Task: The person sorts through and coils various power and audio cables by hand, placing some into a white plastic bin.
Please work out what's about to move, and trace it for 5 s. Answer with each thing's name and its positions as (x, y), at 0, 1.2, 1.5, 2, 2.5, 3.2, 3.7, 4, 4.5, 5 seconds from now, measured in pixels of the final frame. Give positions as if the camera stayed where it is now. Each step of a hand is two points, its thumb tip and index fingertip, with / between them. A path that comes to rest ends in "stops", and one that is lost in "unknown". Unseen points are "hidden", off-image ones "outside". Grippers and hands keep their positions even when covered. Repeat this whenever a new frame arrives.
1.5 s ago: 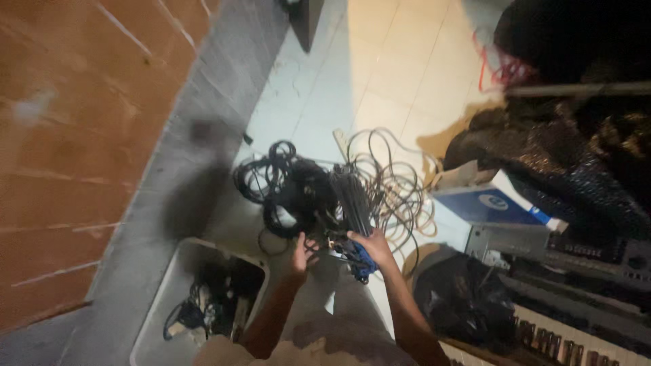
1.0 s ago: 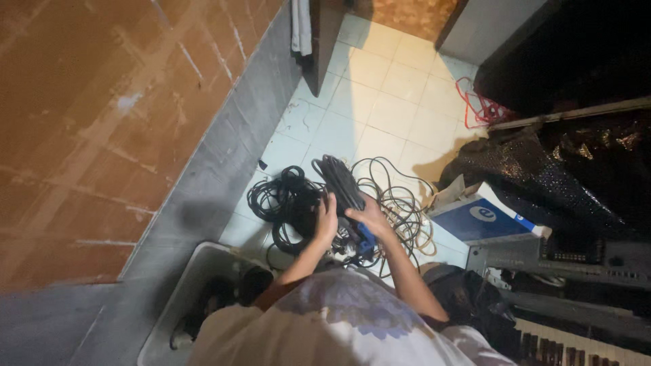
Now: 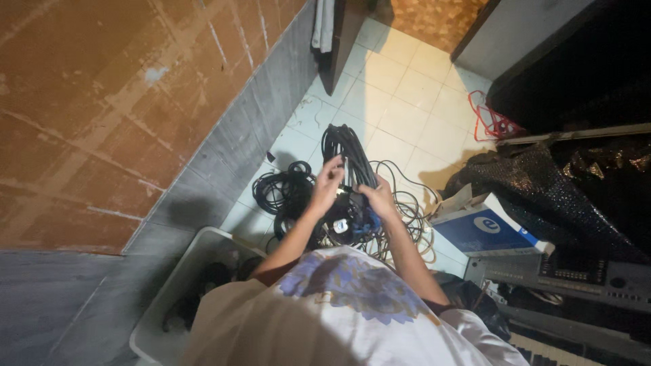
thick black extension cord coil with white power strip and blue tie: (349, 181) (328, 180) (328, 178) (321, 199) (290, 229) (208, 301) (207, 296) (228, 303) (265, 302) (268, 295)
left hand: (342, 173)/(338, 160) (269, 197)/(302, 197) (273, 201)/(286, 201) (277, 246)/(285, 243) (254, 315)/(255, 305) outside outside outside (211, 363)/(209, 363) (226, 342)/(221, 349)
right hand: (357, 188)/(358, 179) (373, 198)/(365, 187) (375, 197)/(370, 194) (372, 216)/(371, 217) (336, 251)/(338, 248) (201, 339)/(206, 335) (188, 319)/(192, 294) (202, 314)/(203, 298) (241, 302)/(240, 294) (249, 294)/(248, 284)

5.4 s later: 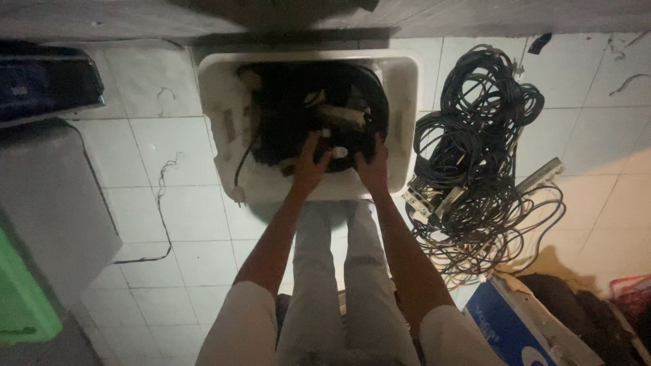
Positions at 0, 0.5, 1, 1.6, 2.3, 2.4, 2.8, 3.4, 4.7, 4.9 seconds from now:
thick black extension cord coil with white power strip and blue tie: (341, 117) (347, 96) stops
loose black extension cord coil with white power strip: hidden hidden hidden hidden hidden hidden hidden hidden (454, 243) (439, 239)
left hand: (330, 152)/(317, 130) (352, 166)/(343, 136) outside/(598, 354) outside outside outside outside outside (438, 252)/(447, 242) (424, 248)/(430, 238)
right hand: (358, 155)/(379, 134) (380, 169)/(408, 140) outside outside outside outside outside outside (442, 263)/(453, 264) (424, 254)/(432, 252)

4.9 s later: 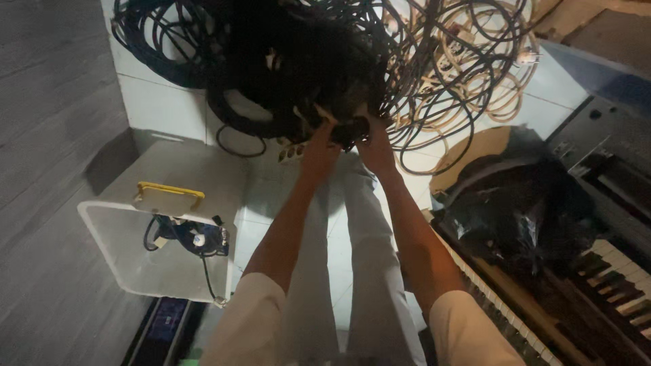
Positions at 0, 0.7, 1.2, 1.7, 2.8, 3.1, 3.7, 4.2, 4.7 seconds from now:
loose black extension cord coil with white power strip: (341, 102) (341, 112) (347, 101) outside hidden hidden hidden hidden hidden
left hand: (339, 147)/(330, 124) (328, 145)/(302, 127) (331, 166)/(312, 141) outside/(368, 350) unknown
right hand: (358, 141)/(366, 118) (337, 160)/(349, 142) (382, 173)/(391, 169) unknown

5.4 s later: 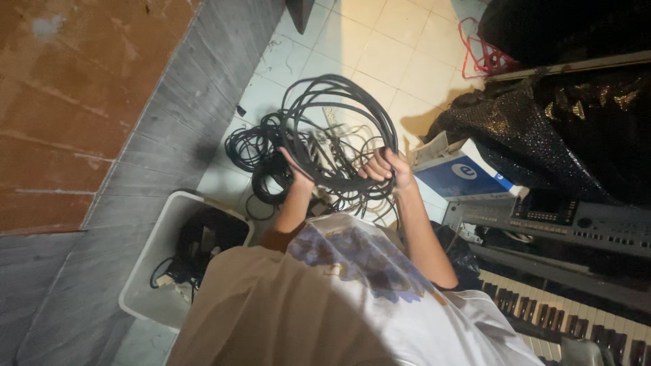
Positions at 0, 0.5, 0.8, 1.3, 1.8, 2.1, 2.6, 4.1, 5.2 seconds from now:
loose black extension cord coil with white power strip: (338, 139) (325, 149) (312, 147) (294, 149) (315, 140) (344, 139) (318, 176) (338, 129) (325, 164)
left hand: (277, 145)/(296, 130) (268, 146)/(291, 134) (259, 148)/(284, 142) (291, 172)/(312, 174) (310, 194)/(303, 198) (326, 189)/(312, 189) (341, 167)/(326, 145) (306, 188)/(307, 203) (348, 183)/(336, 165)
right hand: (390, 148)/(391, 167) (376, 147)/(384, 164) (355, 158)/(366, 171) (327, 163)/(334, 171) (345, 143)/(353, 158) (342, 143)/(356, 148) (328, 198)/(330, 184) (367, 128)/(367, 135) (343, 184)/(339, 165)

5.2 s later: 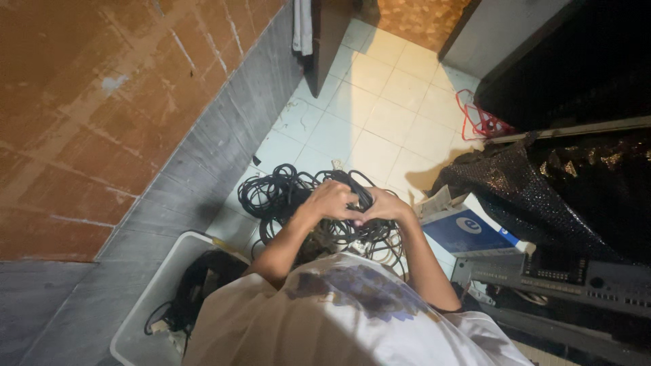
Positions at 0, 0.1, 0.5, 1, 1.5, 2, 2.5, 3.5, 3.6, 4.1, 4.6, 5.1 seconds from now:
loose black extension cord coil with white power strip: (344, 203) (344, 206) (327, 191) (330, 202) (321, 208) (318, 222) (298, 290) outside outside outside outside outside
left hand: (365, 221)/(354, 204) (369, 212)/(359, 197) (375, 175)/(361, 178) (301, 178)/(296, 170) (283, 217)/(305, 224) (255, 256)/(268, 245) (246, 291)/(245, 284) outside outside outside outside outside
right hand: (360, 223)/(356, 206) (354, 224)/(353, 204) (335, 214)/(334, 199) (351, 201)/(344, 194) (369, 217)/(360, 206) (370, 231)/(361, 223) (342, 284)/(327, 283) outside outside outside outside outside

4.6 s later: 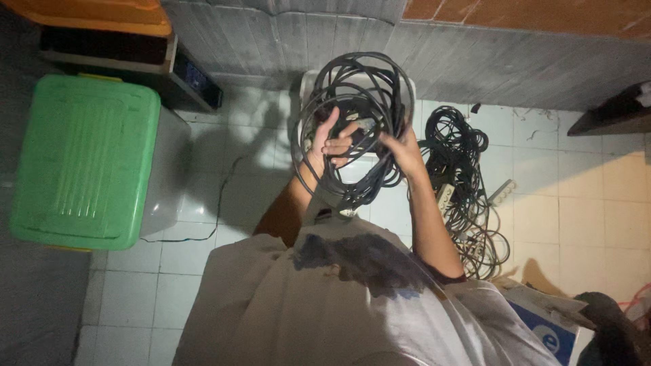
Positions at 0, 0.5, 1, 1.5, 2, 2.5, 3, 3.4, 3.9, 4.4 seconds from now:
loose black extension cord coil with white power strip: (354, 130) (361, 128) (372, 116) (371, 121) (376, 127) (357, 124) (341, 124) (331, 127) (326, 139) (335, 156)
left hand: (333, 106)/(337, 134) (324, 114)/(337, 124) (328, 166)/(341, 176) (324, 127)/(345, 127) (321, 108)/(340, 109) (292, 103)/(335, 102) (281, 113)/(318, 104) (292, 130)/(304, 123) (292, 141)/(300, 140) (309, 156)/(307, 153)
right hand: (378, 135)/(386, 118) (397, 141)/(393, 131) (409, 133)/(405, 121) (412, 139)/(406, 124) (421, 142)/(413, 128) (398, 135)/(396, 133) (412, 108)/(382, 119) (396, 102)/(361, 116) (370, 108)/(348, 122) (361, 145)/(361, 140)

